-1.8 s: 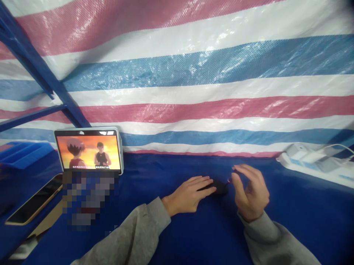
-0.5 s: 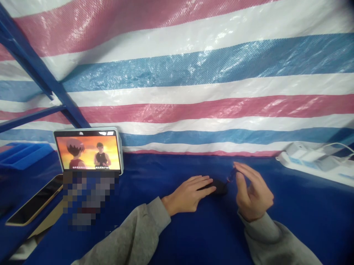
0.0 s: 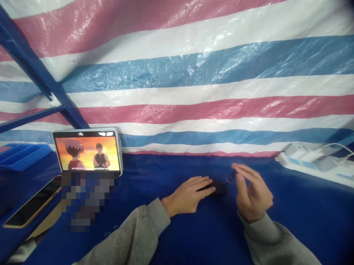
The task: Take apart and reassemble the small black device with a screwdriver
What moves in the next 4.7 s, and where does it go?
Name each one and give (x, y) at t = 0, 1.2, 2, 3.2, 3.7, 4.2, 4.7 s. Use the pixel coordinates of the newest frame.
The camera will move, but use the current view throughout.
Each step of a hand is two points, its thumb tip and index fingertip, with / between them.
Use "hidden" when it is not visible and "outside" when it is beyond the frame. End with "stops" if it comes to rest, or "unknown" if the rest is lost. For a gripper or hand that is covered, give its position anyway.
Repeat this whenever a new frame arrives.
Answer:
black computer mouse: (214, 188) (214, 187) (203, 177) (205, 180) stops
red and black screwdriver: (231, 177) (231, 177) (219, 195) (215, 202) stops
left hand: (202, 196)/(216, 190) (203, 196)/(216, 190) (197, 177)/(200, 171) (195, 178)/(199, 177) (195, 179)/(198, 182) stops
right hand: (238, 176)/(235, 169) (236, 172)/(236, 164) (218, 178)/(217, 178) (208, 185)/(208, 174) stops

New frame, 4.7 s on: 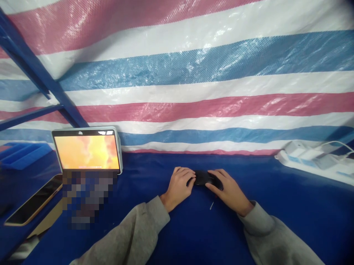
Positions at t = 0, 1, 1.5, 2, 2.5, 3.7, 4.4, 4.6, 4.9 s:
black computer mouse: (204, 178) (204, 178) (204, 178) (204, 178) (205, 178) (203, 177) (204, 177) (204, 177) (210, 185)
red and black screwdriver: (213, 200) (213, 200) (213, 200) (213, 200) (214, 199) (215, 198) (217, 195) (220, 190) (234, 174)
left hand: (194, 177)/(198, 180) (194, 177)/(197, 180) (193, 177)/(197, 179) (193, 177)/(197, 178) (193, 177)/(199, 177) (194, 173)/(197, 170) (203, 184)/(203, 171) (203, 184)/(204, 172) (206, 190)/(209, 179)
right hand: (208, 182)/(208, 172) (208, 182)/(207, 173) (208, 182)/(207, 172) (207, 182)/(207, 172) (208, 182)/(207, 172) (210, 180)/(208, 169) (216, 179)/(217, 176) (221, 173)/(221, 168) (240, 172)/(249, 160)

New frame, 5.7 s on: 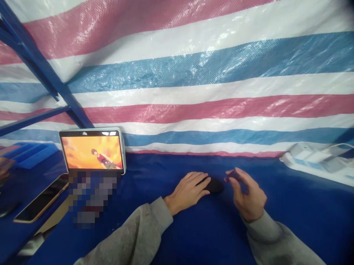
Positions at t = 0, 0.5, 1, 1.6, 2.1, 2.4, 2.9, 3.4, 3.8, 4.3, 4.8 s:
right hand: (231, 178)/(232, 170) (231, 177)/(231, 168) (230, 177)/(233, 168) (233, 177)/(233, 167) (226, 168)/(232, 161) (225, 167)/(233, 161) (234, 171)/(238, 159) (234, 172)/(237, 156) (231, 172)/(238, 157) (234, 172)/(240, 156) (232, 172)/(241, 156)

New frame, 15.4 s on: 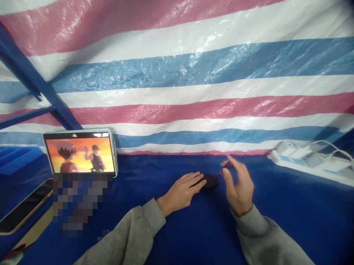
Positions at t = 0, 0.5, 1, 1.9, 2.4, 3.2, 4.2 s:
black computer mouse: (207, 181) (208, 181) (207, 181) (207, 180) (206, 180) (197, 175) (197, 180)
red and black screwdriver: (223, 172) (223, 171) (222, 171) (221, 170) (225, 171) (203, 197) (199, 200)
left hand: (197, 190)/(207, 182) (197, 190)/(207, 183) (198, 190)/(207, 183) (197, 190)/(207, 182) (197, 189)/(206, 181) (193, 182)/(197, 170) (198, 184)/(198, 169)
right hand: (226, 170)/(227, 156) (225, 170)/(226, 158) (224, 169)/(228, 153) (223, 169)/(230, 153) (226, 171)/(236, 158) (205, 196)/(206, 194) (206, 179)/(202, 173)

